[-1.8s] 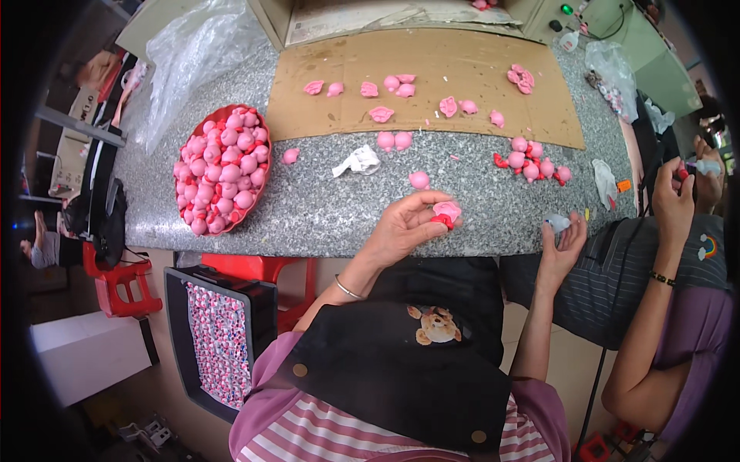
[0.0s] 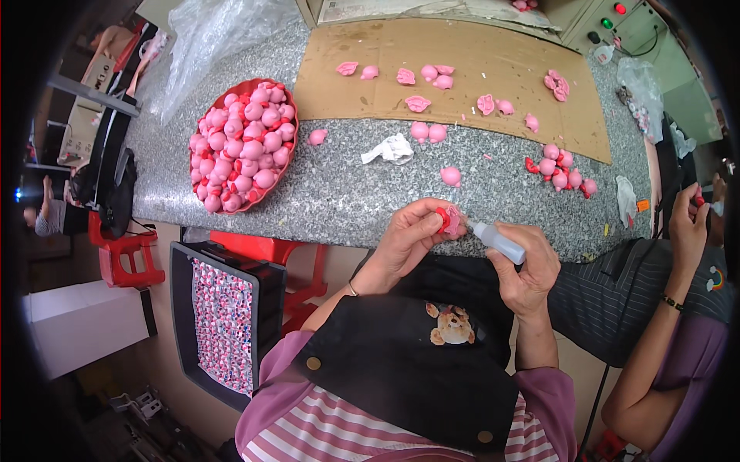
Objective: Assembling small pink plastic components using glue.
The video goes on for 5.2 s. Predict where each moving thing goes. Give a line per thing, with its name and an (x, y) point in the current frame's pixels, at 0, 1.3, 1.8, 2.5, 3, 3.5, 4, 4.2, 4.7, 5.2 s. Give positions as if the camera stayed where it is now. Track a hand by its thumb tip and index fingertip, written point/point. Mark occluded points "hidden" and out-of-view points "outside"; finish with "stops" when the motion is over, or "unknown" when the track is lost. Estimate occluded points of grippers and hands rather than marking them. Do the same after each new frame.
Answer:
pink toy half-shell with red feet: (450, 222) (449, 222) (446, 219) (445, 215) (443, 211) stops
left hand: (436, 216)/(453, 206) (433, 218)/(450, 205) (433, 220)/(448, 204) (433, 219)/(446, 201) (432, 216)/(444, 196) stops

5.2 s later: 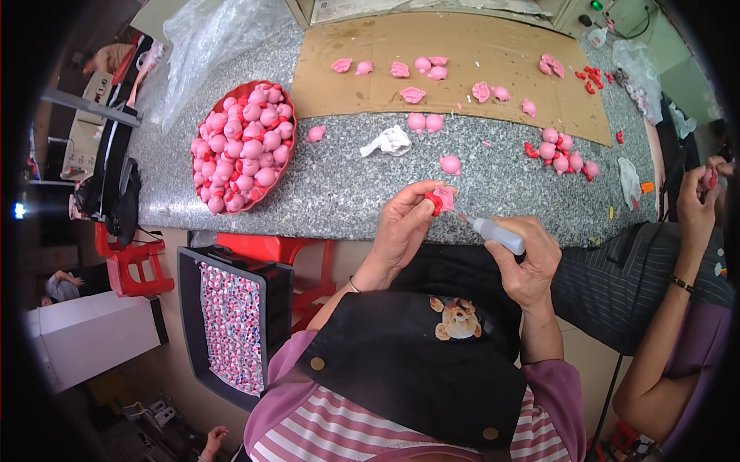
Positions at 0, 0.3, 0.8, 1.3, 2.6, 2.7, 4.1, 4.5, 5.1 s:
pink toy half-shell with red feet: (442, 200) (441, 200) (445, 203) (446, 214) (442, 215) (442, 215) (438, 207) stops
left hand: (430, 204)/(440, 182) (427, 205)/(439, 185) (430, 204)/(444, 187) (425, 210)/(448, 196) (423, 207)/(449, 200) (422, 207)/(449, 200) (419, 199)/(441, 191) (419, 197)/(440, 188) (421, 200)/(439, 184)

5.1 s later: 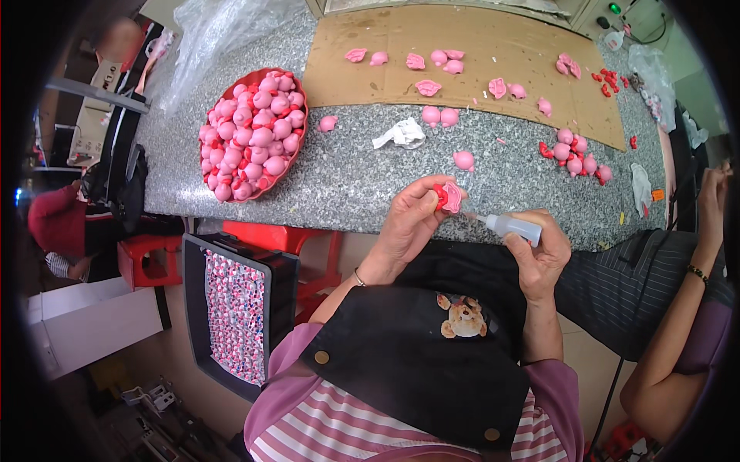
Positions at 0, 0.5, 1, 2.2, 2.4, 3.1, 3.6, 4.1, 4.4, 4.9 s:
pink toy half-shell with red feet: (450, 198) (452, 201) (452, 199) (452, 195) (450, 194) (444, 188) (443, 185) (433, 189) stops
small translucent glue bottle: (512, 229) (522, 221) (519, 224) (513, 235) (513, 232) (579, 222) (583, 216) stops
left hand: (433, 195)/(451, 180) (449, 223)/(449, 188) stops
right hand: (507, 234)/(515, 219) (516, 226)/(523, 212) (513, 228)/(521, 214) (503, 242)/(517, 222) (502, 240)/(516, 220) (566, 218)/(578, 208) (521, 192)/(526, 171) (466, 87)/(461, 80) (474, 71)/(466, 65) (555, 72)/(554, 71)

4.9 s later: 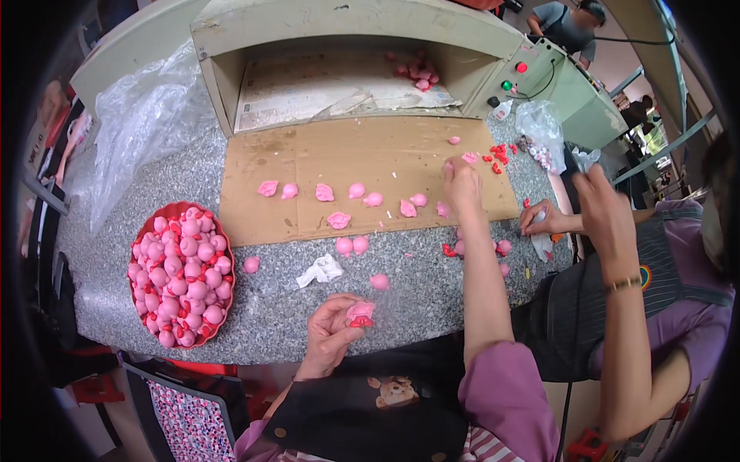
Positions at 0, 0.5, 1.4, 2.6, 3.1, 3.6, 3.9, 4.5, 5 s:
pink toy half-shell with red feet: (361, 313) (365, 316) (379, 325) (374, 322) (382, 324) (389, 325) (387, 324) (401, 319) (409, 325)
pink domed half-shell: (447, 167) (420, 300) (393, 329) (380, 322) (387, 327) (394, 328) (391, 327) (410, 322) (415, 331)
left hand: (362, 336)/(353, 307) (363, 341)/(359, 306) (375, 335)/(376, 310) (377, 330)/(375, 317) (374, 333)/(377, 317) (379, 333)/(383, 322) (376, 331)/(379, 320) (403, 335)/(396, 306) (406, 336)/(407, 321)
right hand: (449, 171)/(448, 169) (423, 308)/(418, 294) (396, 334)/(398, 318) (387, 331)/(387, 323) (397, 329)/(396, 320) (399, 330)/(402, 324) (398, 328)/(400, 321) (407, 330)/(401, 306) (412, 336)/(406, 314)

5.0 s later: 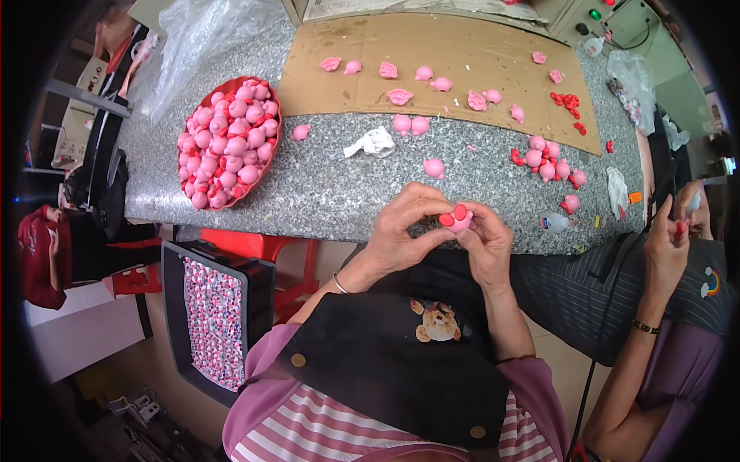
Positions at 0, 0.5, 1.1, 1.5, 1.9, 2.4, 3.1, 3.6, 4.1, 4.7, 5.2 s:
pink domed half-shell: (460, 224) (455, 239) (454, 236) (453, 234) (453, 236) (453, 236) (452, 236) (456, 227) (454, 222) (452, 223) (457, 217)
right hand: (456, 232)/(456, 206) (454, 242)/(457, 220) (452, 241)/(455, 222) (450, 239)/(453, 224) (448, 242)/(452, 226) (449, 242)/(452, 224) (447, 242)/(451, 222) (445, 237)/(454, 219) (452, 231)/(454, 210) (453, 230)/(452, 213) (450, 225)/(455, 205)

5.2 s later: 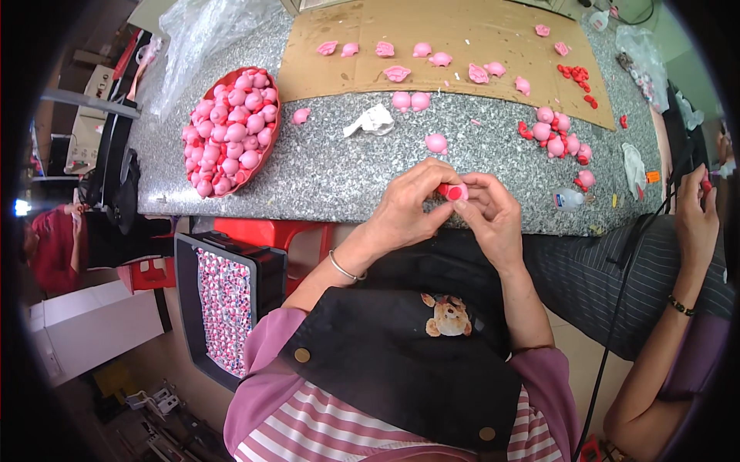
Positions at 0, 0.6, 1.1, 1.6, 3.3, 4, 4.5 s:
pink toy half-shell with red feet: (453, 192) (468, 193) (468, 196) (465, 200) (422, 192) (358, 157) (308, 145)
pink domed half-shell: (461, 193) (465, 197) (465, 200) (462, 203) (426, 195) (364, 155) (312, 145)
left hand: (452, 203)/(459, 181) (461, 206)/(467, 184) (457, 206)/(468, 186) (450, 212)/(465, 191) (429, 202)/(426, 177) (371, 165)/(358, 150) (320, 160)/(300, 132)
right hand: (454, 203)/(460, 181) (470, 206)/(470, 180) (462, 208)/(465, 183) (461, 208)/(461, 191) (440, 199)/(438, 185) (570, 217)/(600, 211) (568, 204)/(594, 193)

